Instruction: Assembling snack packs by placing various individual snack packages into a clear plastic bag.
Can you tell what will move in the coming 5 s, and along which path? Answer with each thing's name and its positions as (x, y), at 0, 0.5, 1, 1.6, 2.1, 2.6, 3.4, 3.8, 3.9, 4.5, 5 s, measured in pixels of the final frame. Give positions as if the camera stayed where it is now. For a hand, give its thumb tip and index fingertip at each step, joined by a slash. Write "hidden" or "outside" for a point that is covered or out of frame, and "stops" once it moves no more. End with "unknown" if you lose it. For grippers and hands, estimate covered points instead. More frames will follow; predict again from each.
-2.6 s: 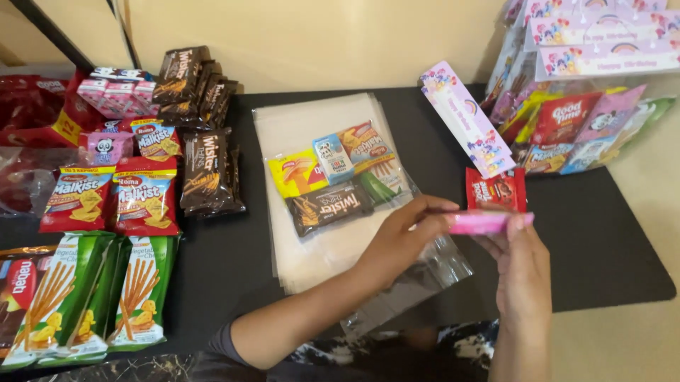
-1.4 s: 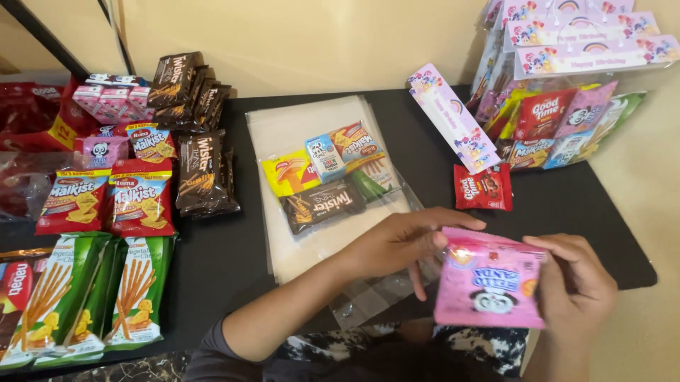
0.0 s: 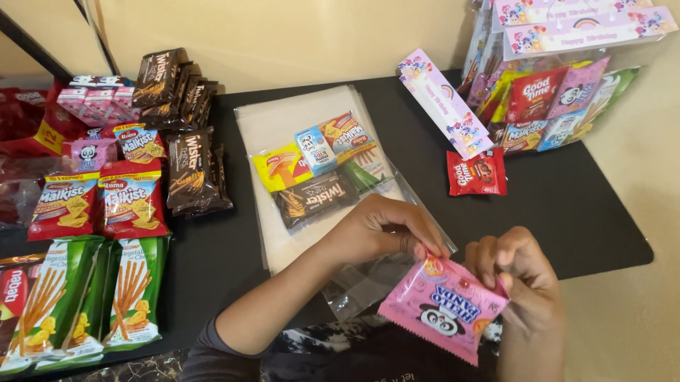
pink Hello Panda snack packet: (444, 306) (451, 257) (456, 279) (467, 292) (468, 298) (452, 307) (458, 364) (457, 366) (457, 367) (446, 364) (444, 363)
left hand: (429, 251)/(435, 248) (427, 221)/(432, 216) (421, 244)/(426, 244) (434, 276)/(466, 249) (431, 293)/(466, 248) (417, 316)/(433, 265) (425, 356)/(445, 318) (429, 347)/(448, 321) (428, 347)/(446, 322) (419, 338)/(436, 327) (413, 329)/(430, 327)
right hand: (500, 273)/(500, 267) (494, 256)/(497, 216) (487, 266)/(479, 236) (494, 268)/(481, 243) (481, 269)/(465, 248) (447, 276)/(439, 260) outside/(422, 345) outside/(427, 341) outside/(426, 340) outside/(421, 336) outside/(419, 332)

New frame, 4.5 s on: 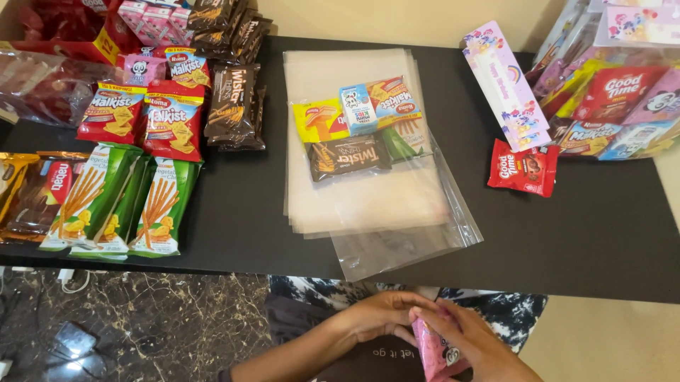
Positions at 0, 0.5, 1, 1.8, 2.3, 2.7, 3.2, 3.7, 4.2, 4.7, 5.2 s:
pink Hello Panda snack packet: (439, 344) (437, 342) (428, 288) (394, 229) (338, 186) (338, 185) (345, 160) (335, 159) (334, 170) (329, 158) (327, 159)
left hand: (418, 313)/(438, 309) (414, 303)/(431, 307) (403, 299)/(405, 286) (377, 252)/(385, 252) (378, 259)/(383, 250) (368, 257)/(377, 249) (368, 256)/(376, 249) (365, 258)/(376, 247) (364, 255)/(374, 248) stops
right hand: (436, 377)/(420, 313) (433, 375)/(419, 308) (412, 310)/(424, 258) (373, 236)/(397, 230) (334, 201)/(334, 170) (334, 202)/(331, 161) (328, 170)/(346, 136) (318, 171)/(335, 139) (326, 177)/(332, 148) (323, 164)/(331, 138) (320, 166)/(334, 135)

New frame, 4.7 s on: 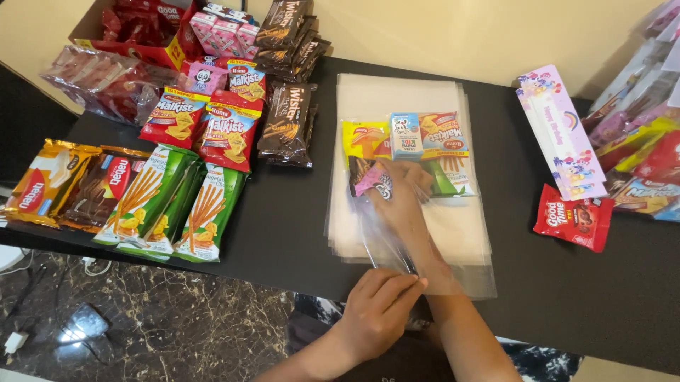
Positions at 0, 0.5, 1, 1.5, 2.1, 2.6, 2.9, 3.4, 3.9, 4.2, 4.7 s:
right hand: (369, 188)/(380, 163) (370, 191)/(386, 162) (371, 195)/(381, 166) (371, 198)/(385, 169) (375, 201)/(385, 169) (369, 198)/(374, 168) (366, 196)/(389, 172) (371, 198)/(383, 175) (369, 194)/(392, 168) (372, 186)/(393, 162) (373, 176)/(394, 161)

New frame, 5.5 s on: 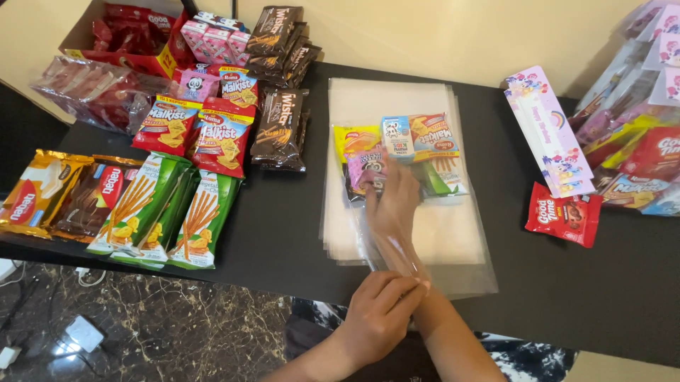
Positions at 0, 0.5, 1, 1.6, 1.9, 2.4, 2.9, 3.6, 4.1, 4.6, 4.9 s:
pink Hello Panda snack packet: (367, 170) (367, 171) (367, 169) (361, 155) (363, 156) (362, 154) (361, 151) (359, 145) stops
left hand: (416, 289)/(424, 286) (417, 292)/(426, 287) (416, 291)/(426, 288) (420, 296)/(426, 294) (420, 297)/(428, 294) (419, 300)/(429, 295) (420, 301)/(429, 297) stops
right hand: (368, 181)/(390, 158) (372, 181)/(376, 174) (364, 201)/(363, 175) (354, 182)/(359, 159) (355, 196)/(361, 173) (356, 189)/(358, 165) (353, 186)/(353, 158) (353, 176)/(353, 149) (356, 185)/(358, 155) (353, 186)/(356, 156) (363, 201)/(362, 174)

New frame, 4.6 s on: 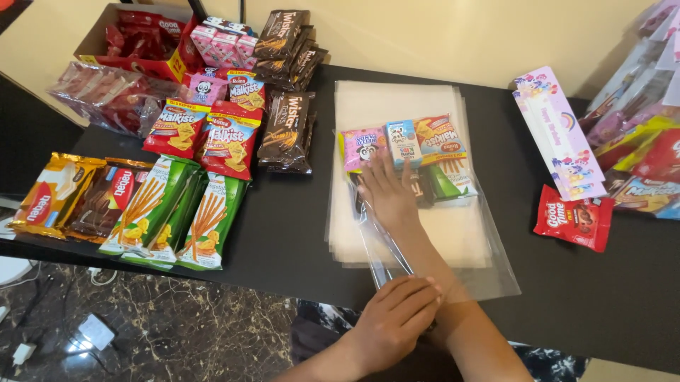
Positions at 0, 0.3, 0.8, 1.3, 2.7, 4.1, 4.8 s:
red Good Time cookie packet: (573, 218) (573, 218) (573, 218) (573, 218) (595, 335) outside outside
left hand: (427, 304)/(439, 302) (430, 305)/(440, 302) (430, 304)/(441, 301) (435, 306)/(443, 298) (490, 360)/(492, 323) (502, 366)/(515, 341) (486, 354)/(494, 339)
right hand: (359, 187)/(362, 158) (370, 203)/(368, 176) (366, 206)/(365, 174) (394, 227)/(393, 195) (645, 322)/(640, 314) (547, 374)/(553, 349) (533, 363)/(532, 342)

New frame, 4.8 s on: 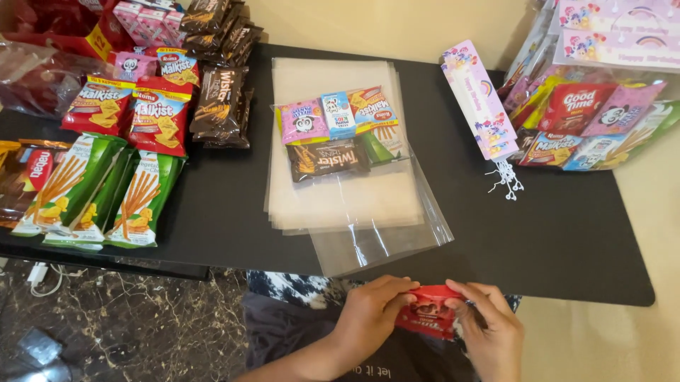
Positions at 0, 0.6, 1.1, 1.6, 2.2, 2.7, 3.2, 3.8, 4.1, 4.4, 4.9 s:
red Good Time cookie packet: (430, 311) (409, 309) (405, 295) (413, 266) (393, 238) (384, 209) (356, 179) (342, 149) (343, 146) (346, 149) (348, 152)
left hand: (409, 295)/(417, 281) (391, 279)/(395, 273) (375, 275)/(358, 239) (381, 283)/(350, 239) (371, 291)/(339, 245) (372, 292)/(335, 245) (370, 293)/(339, 245) (372, 293)/(342, 246) (370, 292)/(344, 248) (366, 296)/(342, 250) (372, 310)/(385, 284)
right hand: (452, 299)/(450, 282) (439, 283)/(436, 276) (408, 324)/(410, 279) (419, 289)/(429, 254) (396, 262)/(415, 230) (389, 230)/(408, 204) (365, 194)/(372, 169) (353, 171)/(362, 134) (355, 167)/(356, 138) (354, 169)/(358, 139) (347, 170)/(352, 144)

